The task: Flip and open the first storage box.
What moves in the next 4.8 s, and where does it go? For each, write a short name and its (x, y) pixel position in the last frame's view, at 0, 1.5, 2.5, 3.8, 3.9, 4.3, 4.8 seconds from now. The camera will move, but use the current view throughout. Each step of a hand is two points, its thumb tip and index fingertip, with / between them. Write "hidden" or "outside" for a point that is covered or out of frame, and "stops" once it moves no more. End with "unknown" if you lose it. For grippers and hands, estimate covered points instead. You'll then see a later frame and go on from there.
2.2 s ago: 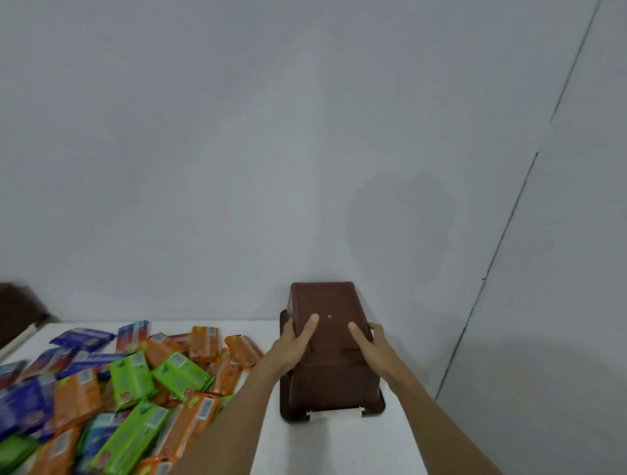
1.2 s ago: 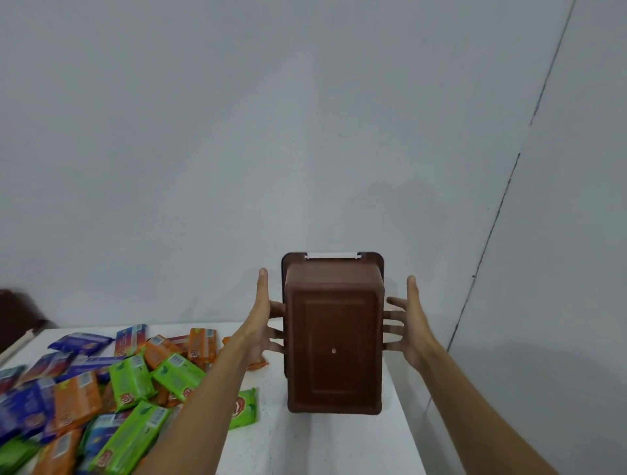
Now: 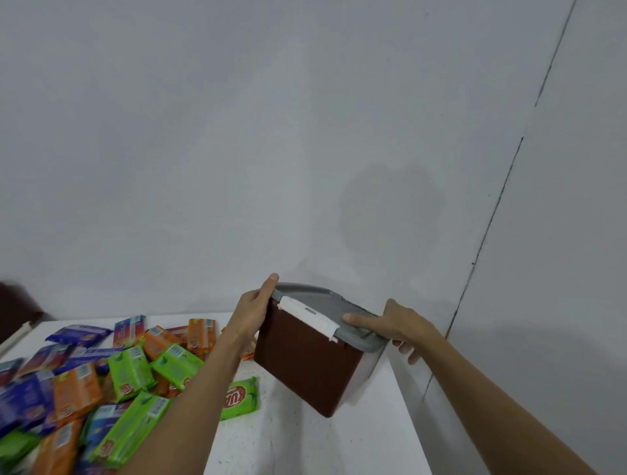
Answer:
brown plastic storage box: (315, 357) (338, 412) (332, 414) (329, 378) stops
gray plastic box lid: (331, 311) (337, 355) (334, 356) (330, 270) (327, 260) (322, 263) (321, 282)
left hand: (276, 273)/(282, 308) (269, 333)/(256, 358) (266, 334)/(260, 333) (265, 270)/(256, 258) (266, 265)/(257, 258) (273, 269)/(263, 264) (277, 290)/(266, 286)
right hand: (345, 317)/(384, 322) (384, 331)/(407, 346) (390, 340)/(405, 339) (389, 254)/(391, 257) (384, 247)/(387, 248) (367, 260)/(377, 262) (361, 280)/(372, 283)

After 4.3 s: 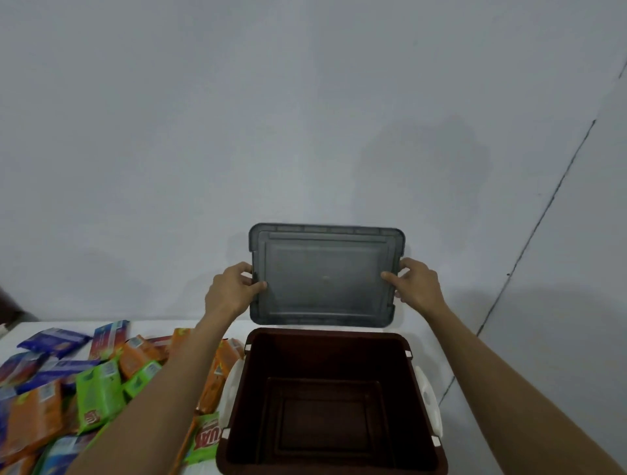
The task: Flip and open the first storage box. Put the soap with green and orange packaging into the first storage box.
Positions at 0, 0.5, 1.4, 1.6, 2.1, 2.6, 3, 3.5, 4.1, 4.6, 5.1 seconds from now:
brown plastic storage box: (330, 404) (330, 404) (331, 399) (331, 376) (331, 358) (328, 362) stops
gray plastic box lid: (325, 275) (324, 293) (325, 278) stops
green soap packet: (205, 438) (205, 438) (205, 438) (205, 438) (205, 438) (205, 438) (205, 438) (214, 438) (191, 457) (179, 407) (231, 375)
orange soap packet: (168, 452) (168, 452) (168, 452) (168, 452) (168, 452) (168, 452) (168, 452) (168, 454) (131, 443) (102, 411) (152, 370)
left hand: (266, 281)/(255, 273) (273, 300)/(261, 295) (261, 361)/(255, 348) (265, 340)/(255, 327) (264, 318)/(256, 317) (178, 363)/(185, 371) (156, 453)/(161, 405) (171, 459)/(164, 401) (131, 442)/(129, 426) (84, 416)/(100, 391) (141, 373)/(148, 355)
right hand: (381, 273)/(393, 275) (373, 293)/(386, 296) (390, 353)/(398, 358) (387, 332)/(392, 338) (385, 313)/(396, 313) (261, 342)/(274, 323) (174, 433)/(193, 413) (206, 450)/(230, 404) (181, 463)/(200, 445) (168, 414)/(186, 375) (237, 363)/(247, 348)

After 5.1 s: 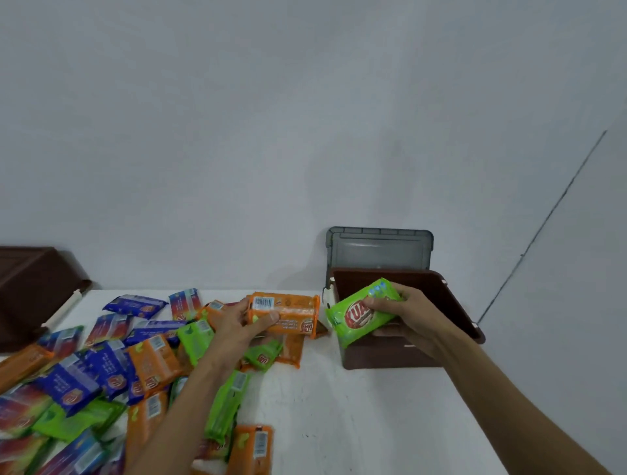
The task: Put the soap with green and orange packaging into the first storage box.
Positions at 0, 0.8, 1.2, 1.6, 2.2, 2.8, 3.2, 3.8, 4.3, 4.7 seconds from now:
orange soap packet: (283, 313) (336, 281) (335, 282) (342, 280) (372, 287) (395, 284) (404, 300) (392, 318) (389, 321) (397, 318)
left hand: (276, 315)/(275, 303) (340, 281)/(331, 274) (339, 280)/(331, 273) (345, 276)/(337, 268) (354, 253)/(369, 262) (356, 244)/(389, 261) (351, 260)/(360, 272) (352, 270)/(352, 276) (350, 271)/(352, 277) (341, 267)/(351, 274)
right hand: (364, 304)/(363, 295) (367, 303)/(368, 305) (360, 310)/(379, 314) (379, 263)/(376, 290) (393, 259)/(382, 280) (404, 261)/(389, 273) (412, 288)/(410, 287) (401, 306)/(410, 302) (411, 302)/(408, 297) (393, 296)/(409, 301)

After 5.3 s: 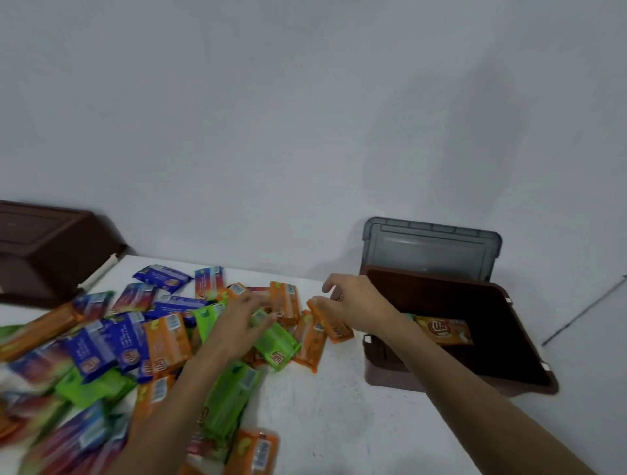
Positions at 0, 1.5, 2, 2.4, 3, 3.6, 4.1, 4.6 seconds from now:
orange soap packet: (331, 319) (335, 277) (411, 287) (452, 309) (444, 326) stops
green soap packet: (273, 341) (277, 339) (302, 300) (366, 275) (389, 285) (394, 288) (418, 293) (418, 297)
left hand: (277, 313)/(277, 301) (276, 351)/(279, 320) (312, 292)/(309, 291) (367, 262)/(364, 255) (392, 275)/(386, 268) (396, 276)/(390, 269) (422, 294)/(419, 278) (408, 287)/(386, 269)
right hand: (311, 296)/(323, 290) (345, 267)/(346, 254) (419, 277)/(423, 269) (460, 300)/(465, 294) (464, 314)/(471, 309) (442, 289)/(439, 298) (423, 300)/(413, 300) (428, 296)/(432, 294)

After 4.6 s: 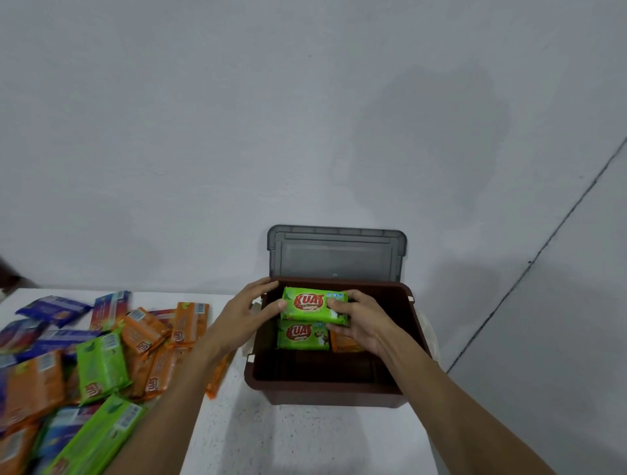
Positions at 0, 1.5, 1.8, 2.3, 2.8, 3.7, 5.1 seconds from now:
green soap packet: (315, 306) (299, 335) stops
orange soap packet: (190, 323) (190, 323) (190, 323) (183, 317) (197, 314) (268, 294) (349, 331)
green soap packet: (102, 366) (102, 366) (102, 366) (113, 369) (115, 363) (188, 300) (288, 295)
left hand: (285, 298)/(280, 279) (150, 319)/(167, 319) (95, 334)/(115, 337) (104, 340)/(116, 334) (105, 340)/(110, 326) (158, 290)/(167, 277) (274, 287)/(275, 278)
right hand: (325, 303)/(331, 300) (213, 295)/(220, 303) (161, 317)/(171, 318) (162, 322)/(167, 321) (179, 307)/(200, 288) (261, 292)/(267, 279) (353, 293)/(361, 297)

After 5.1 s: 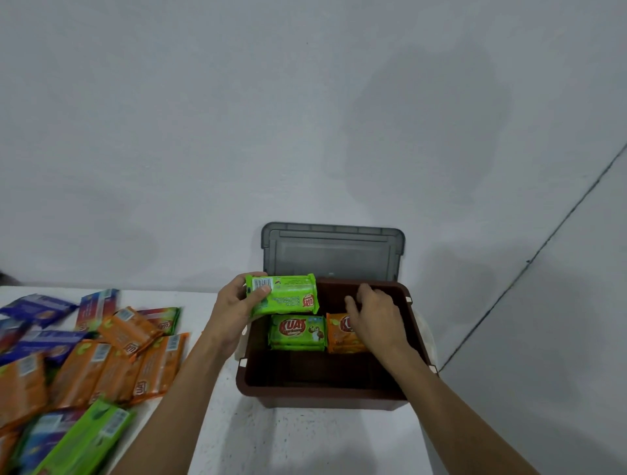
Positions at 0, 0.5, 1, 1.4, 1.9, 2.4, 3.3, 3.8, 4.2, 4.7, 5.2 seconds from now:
green soap packet: (282, 295) (301, 295) (320, 307) (295, 319) (290, 326) (298, 329) stops
orange soap packet: (201, 367) (201, 367) (201, 367) (201, 367) (201, 367) (201, 367) (202, 375) (185, 364) (200, 322) (310, 301) (359, 315)
green soap packet: (86, 438) (86, 438) (86, 438) (86, 438) (86, 438) (86, 438) (89, 451) (67, 433) (101, 364) (215, 318) (267, 305)
left hand: (268, 287)/(269, 278) (305, 271)/(310, 274) (262, 271)/(278, 279) (249, 283)/(264, 282) (244, 286)/(262, 282) (145, 340)/(150, 341) (112, 429)/(121, 392) (94, 409)/(97, 384) (103, 342)/(101, 328) (203, 304)/(207, 297) (257, 294)/(253, 286)
right hand: (349, 294)/(357, 297) (326, 274)/(306, 286) (327, 298)/(325, 301) (299, 311)/(311, 315) (300, 312)/(319, 307) (195, 301)/(205, 309) (175, 371)/(199, 336) (168, 342)/(186, 325) (192, 303)/(198, 296) (321, 287)/(328, 286) (375, 304)/(382, 305)

